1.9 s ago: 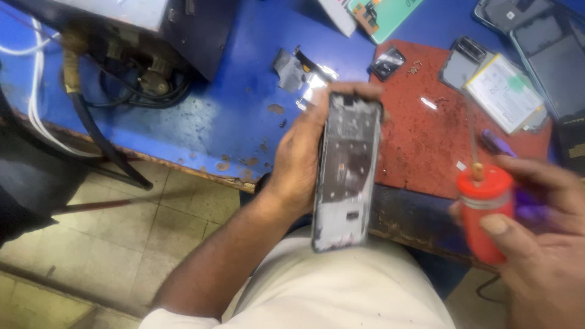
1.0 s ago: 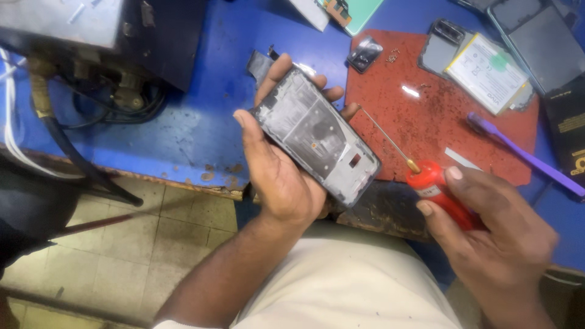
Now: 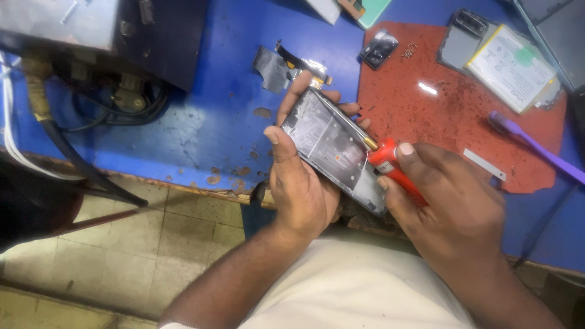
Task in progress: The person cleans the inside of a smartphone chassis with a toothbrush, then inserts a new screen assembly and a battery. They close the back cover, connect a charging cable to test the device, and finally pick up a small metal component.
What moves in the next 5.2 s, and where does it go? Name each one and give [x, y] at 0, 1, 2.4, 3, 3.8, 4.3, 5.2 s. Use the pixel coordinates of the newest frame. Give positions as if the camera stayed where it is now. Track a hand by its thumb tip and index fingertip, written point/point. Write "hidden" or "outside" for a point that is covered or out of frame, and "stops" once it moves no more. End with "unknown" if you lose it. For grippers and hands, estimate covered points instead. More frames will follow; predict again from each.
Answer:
gray smartphone chassis: [336, 151] [337, 151] [335, 150] [335, 150] [336, 147] [340, 146] [315, 142]
red electric glue remover tool: [399, 174] [399, 172] [399, 171] [399, 172] [402, 175] [411, 182] outside
left hand: [261, 131]/[306, 81] [265, 133]/[312, 85] [266, 132]/[310, 79] [267, 134]/[307, 78] [271, 134]/[305, 77] [269, 133]/[306, 77] [246, 109]/[288, 67]
right hand: [383, 182]/[404, 148] [383, 181]/[402, 146] [387, 180]/[405, 144] [388, 184]/[406, 149] [387, 185]/[407, 150] [401, 194]/[419, 159] [562, 158]/outside

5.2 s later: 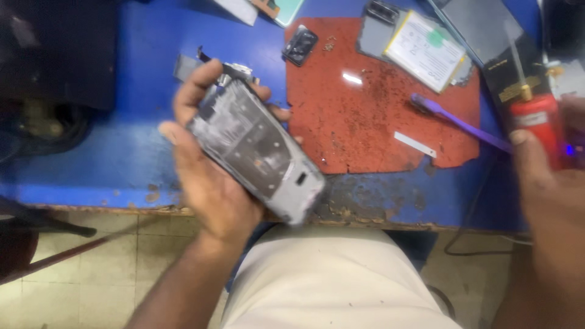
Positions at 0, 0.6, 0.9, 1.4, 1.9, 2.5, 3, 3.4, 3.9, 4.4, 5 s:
gray smartphone chassis: [256, 151] [295, 163] [325, 182] [370, 199] [379, 196] [382, 193] [381, 193] [382, 192] [385, 157] [376, 146] [382, 152]
red electric glue remover tool: [539, 133] [552, 146] stops
thin metal scraper blade: [415, 144] [415, 144] [410, 144] hidden hidden hidden hidden hidden [435, 100] [433, 102] [431, 103]
left hand: [167, 127]/[220, 77] [286, 103]/[305, 80] [338, 123]/[353, 90] [425, 108]/[413, 90] [428, 102]/[415, 101] [426, 97]/[415, 84] [424, 97]/[415, 87] [423, 97]/[416, 86] [417, 73]/[400, 86] [412, 58]/[392, 79] [417, 66]/[403, 79]
right hand: [513, 137]/[544, 122] [455, 159]/[463, 155] [412, 151]/[420, 143] [436, 145]/[450, 140] [437, 135]/[445, 121] [423, 122]/[430, 111] [419, 134]/[424, 123] [418, 130]/[424, 120] [426, 109]/[436, 101] [423, 106]/[431, 96] [422, 116]/[427, 106]

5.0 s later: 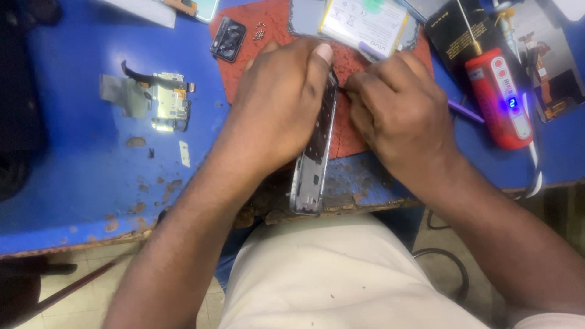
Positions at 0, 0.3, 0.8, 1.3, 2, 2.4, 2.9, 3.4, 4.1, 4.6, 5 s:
gray smartphone chassis: [315, 146] [319, 152] [317, 151] [321, 156] [319, 155] [315, 146] [316, 151] [318, 151] stops
thin metal scraper blade: [342, 89] [342, 93] [341, 95] [339, 98] hidden hidden [340, 91] [342, 85] [340, 95] [341, 100] [340, 103]
left hand: [327, 44]/[322, 59] [328, 57]/[324, 67] [323, 58]/[316, 81] [328, 71]/[324, 82] [328, 70]/[325, 80] [322, 52]/[318, 71] [322, 68]/[318, 80] [322, 67]/[324, 75] stops
right hand: [352, 96]/[353, 86] [354, 104]/[359, 94] [353, 93]/[355, 84] [353, 107]/[354, 94] [352, 91]/[356, 83] [357, 83]/[348, 68] [355, 99]/[353, 87] [355, 94]/[358, 82] [352, 103]/[355, 91] [352, 110]/[352, 102] [353, 111]/[352, 101]

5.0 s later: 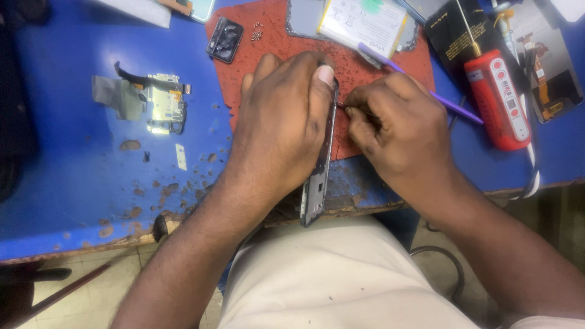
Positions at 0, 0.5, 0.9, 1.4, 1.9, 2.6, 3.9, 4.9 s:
gray smartphone chassis: [323, 157] [323, 157] [323, 158] [323, 158] [325, 157] [325, 158] [310, 137] [205, 98]
purple toothbrush: [425, 90] [425, 90] [425, 90] [425, 90] [425, 90] [425, 90] [425, 90] [216, 28]
thin metal scraper blade: [341, 105] [342, 110] [340, 123] [338, 128] [337, 159] [337, 161] [366, 153] hidden
left hand: [327, 72]/[328, 78] [329, 72]/[328, 71] [329, 74]/[330, 70] [327, 72]/[328, 74] [331, 72]/[331, 71] [333, 72]/[331, 69] [319, 84]/[326, 56] [195, 77]/outside
right hand: [354, 113]/[353, 103] [353, 120]/[352, 106] [351, 134]/[352, 122] [349, 140]/[350, 126] [349, 170]/[352, 157] [349, 172]/[351, 159] [392, 157]/[381, 137] [284, 75]/[281, 55]

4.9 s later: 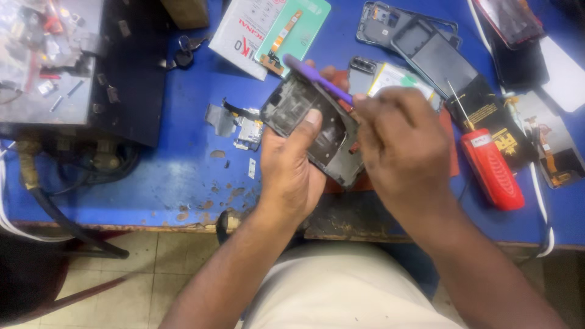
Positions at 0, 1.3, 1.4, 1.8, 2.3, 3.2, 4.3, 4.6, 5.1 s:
gray smartphone chassis: [315, 128] [272, 114] [279, 121] [285, 126] [264, 121] [279, 129] [310, 163] [314, 163] [292, 158]
purple toothbrush: [336, 91] [372, 171] [413, 122] [401, 142] [322, 182] [350, 170] [370, 107] [357, 135] [314, 182]
left hand: [318, 114]/[318, 73] [258, 103]/[244, 56] [260, 104]/[249, 57] [275, 117]/[264, 72] [172, 113]/[242, 69] [182, 106]/[255, 78] [239, 121]/[308, 94] [241, 121]/[311, 93] [216, 119]/[292, 90]
right hand: [364, 122]/[367, 110] [389, 176]/[397, 167] [419, 147]/[429, 145] [419, 152]/[428, 154] [340, 203]/[339, 190] [374, 184]/[381, 175] [384, 135]/[389, 127] [377, 156]/[389, 158] [345, 206]/[339, 186]

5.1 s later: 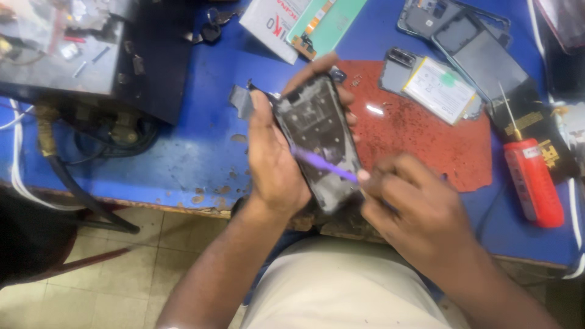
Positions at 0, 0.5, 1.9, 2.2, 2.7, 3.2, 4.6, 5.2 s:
gray smartphone chassis: [320, 143] [319, 131] [425, 41] [439, 40] [440, 49] stops
purple toothbrush: [338, 171] [329, 144] hidden hidden hidden hidden hidden hidden
left hand: [245, 94]/[328, 70] [251, 75]/[325, 54] outside [402, 51]/[405, 41] [404, 62]/[405, 57] [402, 66]/[404, 61] [401, 68]/[397, 64] [402, 60]/[405, 60]
right hand: [368, 198]/[365, 178] [362, 174]/[360, 154] [432, 64]/[431, 31] [438, 64]/[444, 36] [437, 77]/[446, 46] [437, 80]/[441, 54] [432, 81]/[441, 55] [438, 77]/[444, 52]

